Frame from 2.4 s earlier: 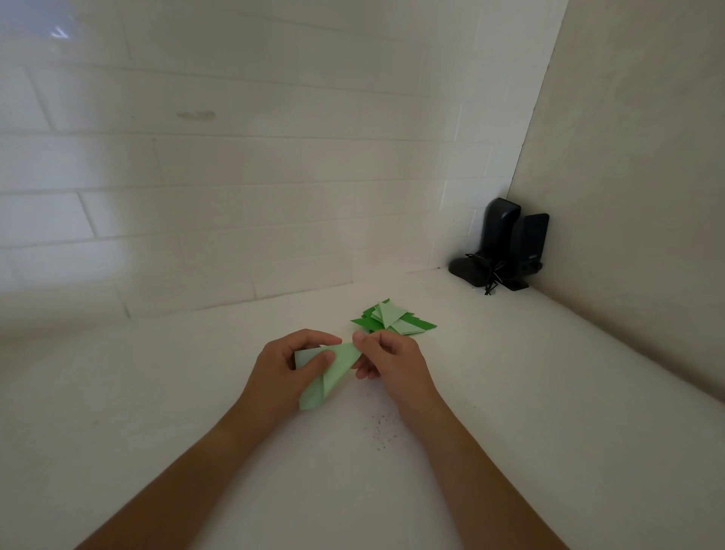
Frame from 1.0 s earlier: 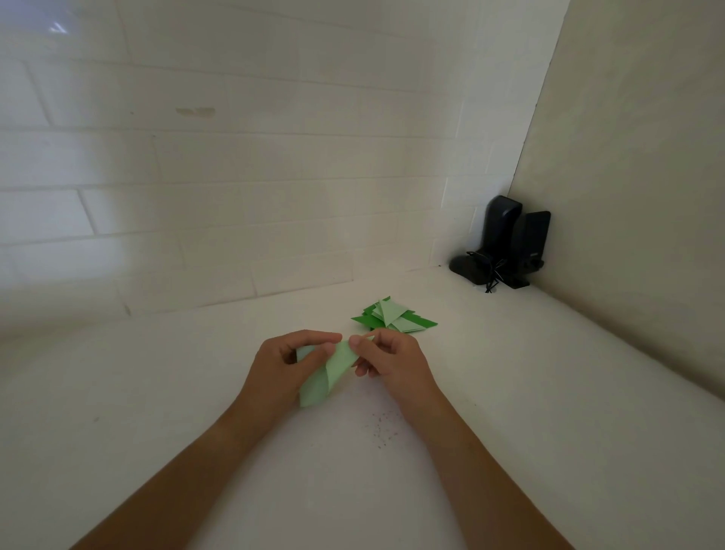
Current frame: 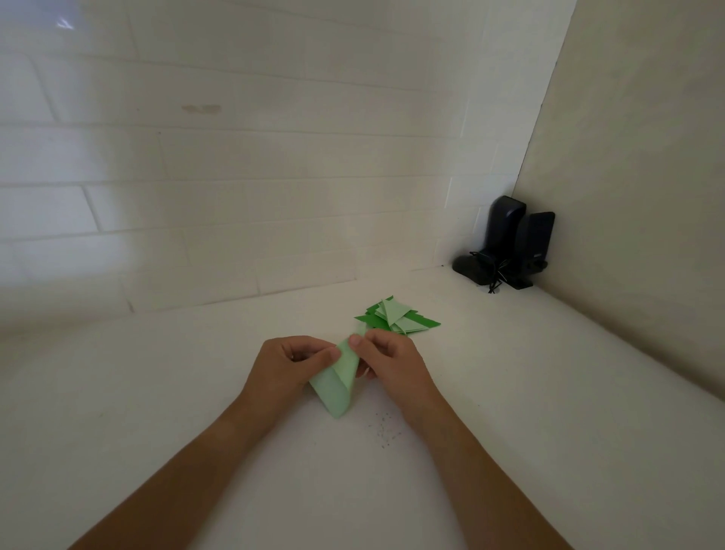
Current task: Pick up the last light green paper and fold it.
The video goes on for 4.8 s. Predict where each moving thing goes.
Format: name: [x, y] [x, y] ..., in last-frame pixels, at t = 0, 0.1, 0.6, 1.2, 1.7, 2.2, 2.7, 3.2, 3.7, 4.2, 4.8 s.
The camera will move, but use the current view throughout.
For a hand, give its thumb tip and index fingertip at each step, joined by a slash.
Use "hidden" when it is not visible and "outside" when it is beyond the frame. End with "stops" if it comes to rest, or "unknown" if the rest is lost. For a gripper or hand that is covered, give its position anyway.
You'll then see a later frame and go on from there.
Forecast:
light green origami paper: [338, 375] [337, 374] [337, 369] [337, 360] [332, 355] [333, 354] [340, 377] [346, 389] [350, 389] [343, 371] [338, 354]
left hand: [335, 353]/[339, 355] [333, 352]/[336, 353] [331, 350]/[334, 349] [326, 345]/[330, 342] [320, 341]/[325, 338] [319, 343]/[326, 346] [326, 343]/[329, 353] [326, 338]/[331, 357] [334, 355]/[334, 356] [329, 350]/[332, 358] [324, 342]/[322, 343]
right hand: [353, 337]/[351, 356] [352, 337]/[352, 358] [347, 342]/[349, 359] [349, 343]/[347, 353] [345, 347]/[346, 358] [352, 344]/[350, 357] [347, 353]/[349, 364] [343, 355]/[346, 365] [345, 350]/[347, 360] [345, 354]/[355, 337] [347, 345]/[352, 346]

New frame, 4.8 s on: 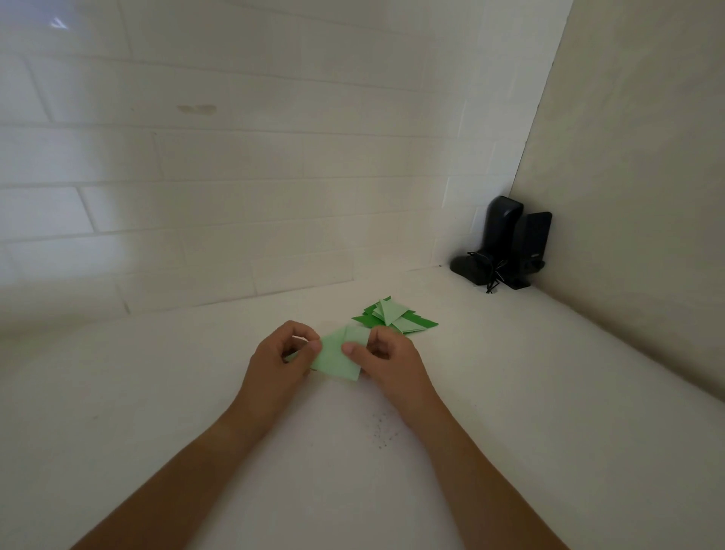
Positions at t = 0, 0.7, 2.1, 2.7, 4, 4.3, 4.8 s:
light green origami paper: [335, 355] [339, 364] [331, 374] [336, 375] [327, 366] [332, 372] [343, 374]
right hand: [343, 345]/[349, 346] [341, 352]/[343, 353] [335, 355]/[339, 358] [345, 341]/[345, 364] [339, 354]/[338, 361] [342, 352]/[341, 359] [345, 348]/[345, 358]

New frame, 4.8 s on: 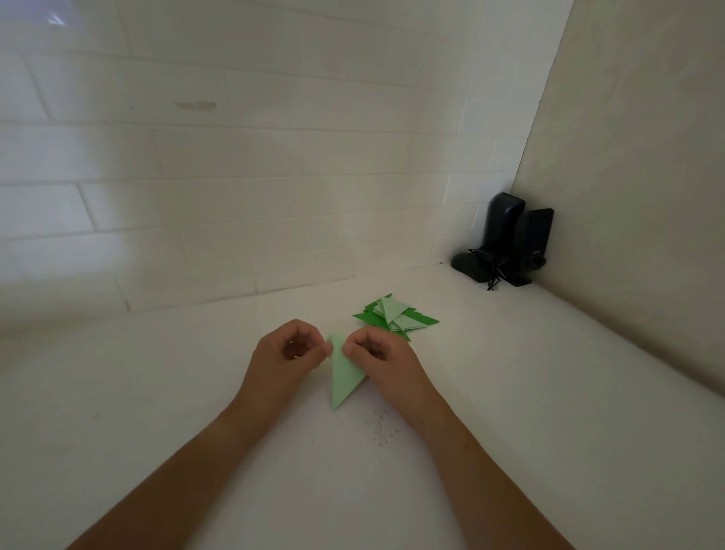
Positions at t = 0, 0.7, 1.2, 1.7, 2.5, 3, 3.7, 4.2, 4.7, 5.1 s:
light green origami paper: [343, 371] [344, 378] [341, 378] [342, 370] [345, 358] [338, 349] [338, 359] [336, 362] [343, 362] [340, 372]
left hand: [327, 349]/[318, 349] [338, 354]/[334, 351] [330, 350]/[333, 354] [323, 339]/[325, 347] [342, 364]/[336, 345] [336, 362]/[326, 337] [323, 363]/[328, 328] [360, 386]/[335, 333] [333, 356]/[333, 332] [322, 362]/[340, 338]
right hand: [345, 345]/[345, 355] [342, 350]/[346, 358] [340, 352]/[345, 358] [345, 347]/[345, 355] [360, 342]/[350, 342] [339, 353]/[341, 339] [364, 346]/[344, 328] [350, 345]/[347, 344] [356, 346]/[353, 333] [359, 349]/[352, 339]

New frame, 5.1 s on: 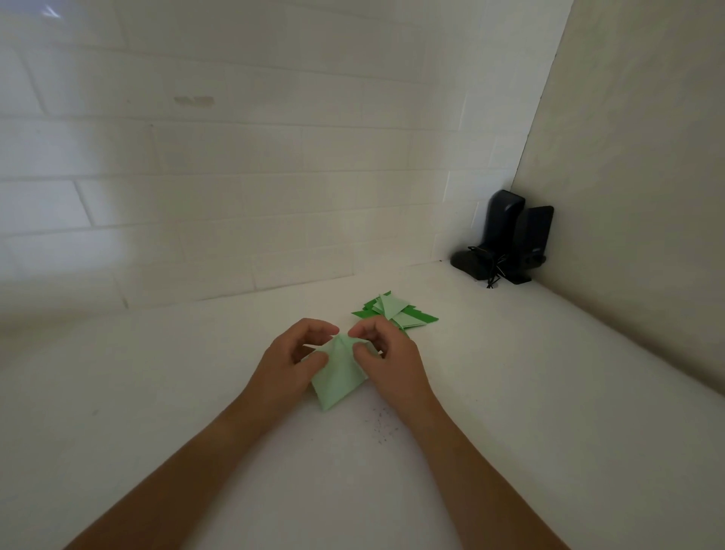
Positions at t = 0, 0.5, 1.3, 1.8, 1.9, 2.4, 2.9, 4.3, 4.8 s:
light green origami paper: [339, 370] [336, 374] [337, 380] [348, 366] [348, 361] [350, 362] [348, 363] [332, 347] [335, 355]
left hand: [321, 359]/[339, 335] [324, 358]/[335, 337] [333, 351]/[337, 336] [322, 343]/[317, 343] [325, 345]/[323, 343] [330, 349]/[333, 350] [327, 347]/[330, 352] [320, 336]/[324, 333] [321, 339]/[323, 339]
right hand: [358, 347]/[352, 337] [343, 342]/[346, 343] [343, 349]/[339, 345] [345, 341]/[344, 350] [350, 338]/[348, 349] [343, 344]/[347, 353] [348, 339]/[357, 354] [338, 349]/[337, 344] [341, 347]/[341, 353]

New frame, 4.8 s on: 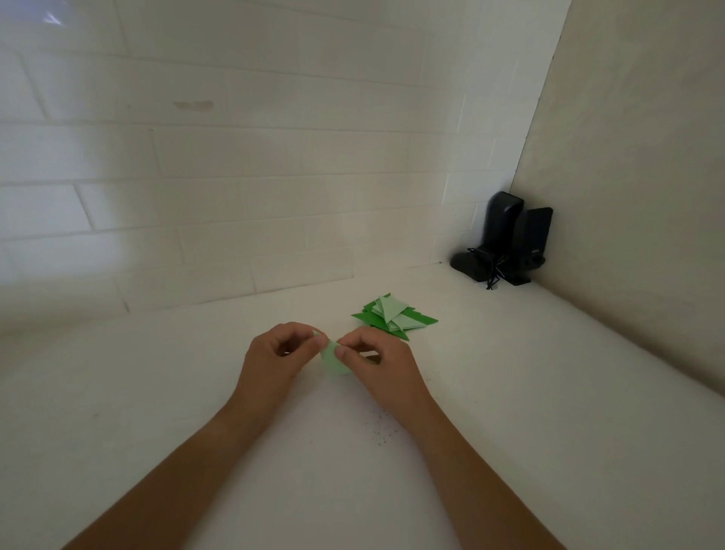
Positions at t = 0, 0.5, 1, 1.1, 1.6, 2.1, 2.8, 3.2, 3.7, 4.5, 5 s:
light green origami paper: [334, 357] [335, 366] [341, 377] [342, 377] [339, 372] [334, 366] [324, 355] [317, 347] [318, 346] [329, 364] [330, 370]
left hand: [320, 341]/[322, 341] [322, 336]/[323, 349] [329, 344]/[326, 361] [328, 342]/[330, 359] [327, 340]/[330, 355] [327, 345]/[320, 361] [315, 335]/[313, 352] [305, 329]/[306, 345] [302, 326]/[302, 344] [329, 340]/[314, 357] [325, 341]/[322, 352]
right hand: [340, 349]/[340, 355] [339, 346]/[344, 360] [335, 351]/[338, 361] [338, 349]/[341, 360] [339, 350]/[344, 361] [340, 346]/[345, 360] [344, 344]/[346, 357] [348, 344]/[348, 355] [356, 343]/[351, 352] [340, 349]/[342, 358] [335, 353]/[337, 363]

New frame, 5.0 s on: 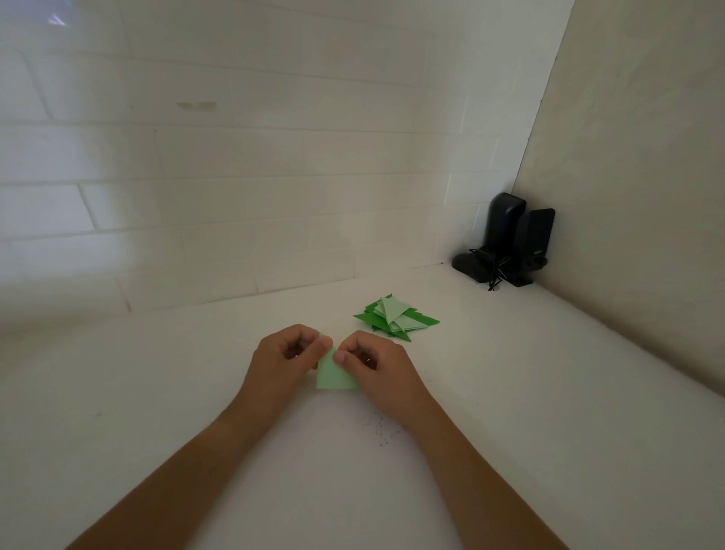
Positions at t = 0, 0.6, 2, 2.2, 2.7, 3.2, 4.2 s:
light green origami paper: [332, 371] [335, 346] [322, 356] [325, 362] [329, 365] [323, 359] [338, 385]
right hand: [337, 354]/[340, 363] [349, 345]/[351, 354] [341, 355]/[345, 362] [344, 352]/[345, 360] [345, 352]/[348, 360] [349, 346]/[350, 356] [335, 351]/[339, 365]

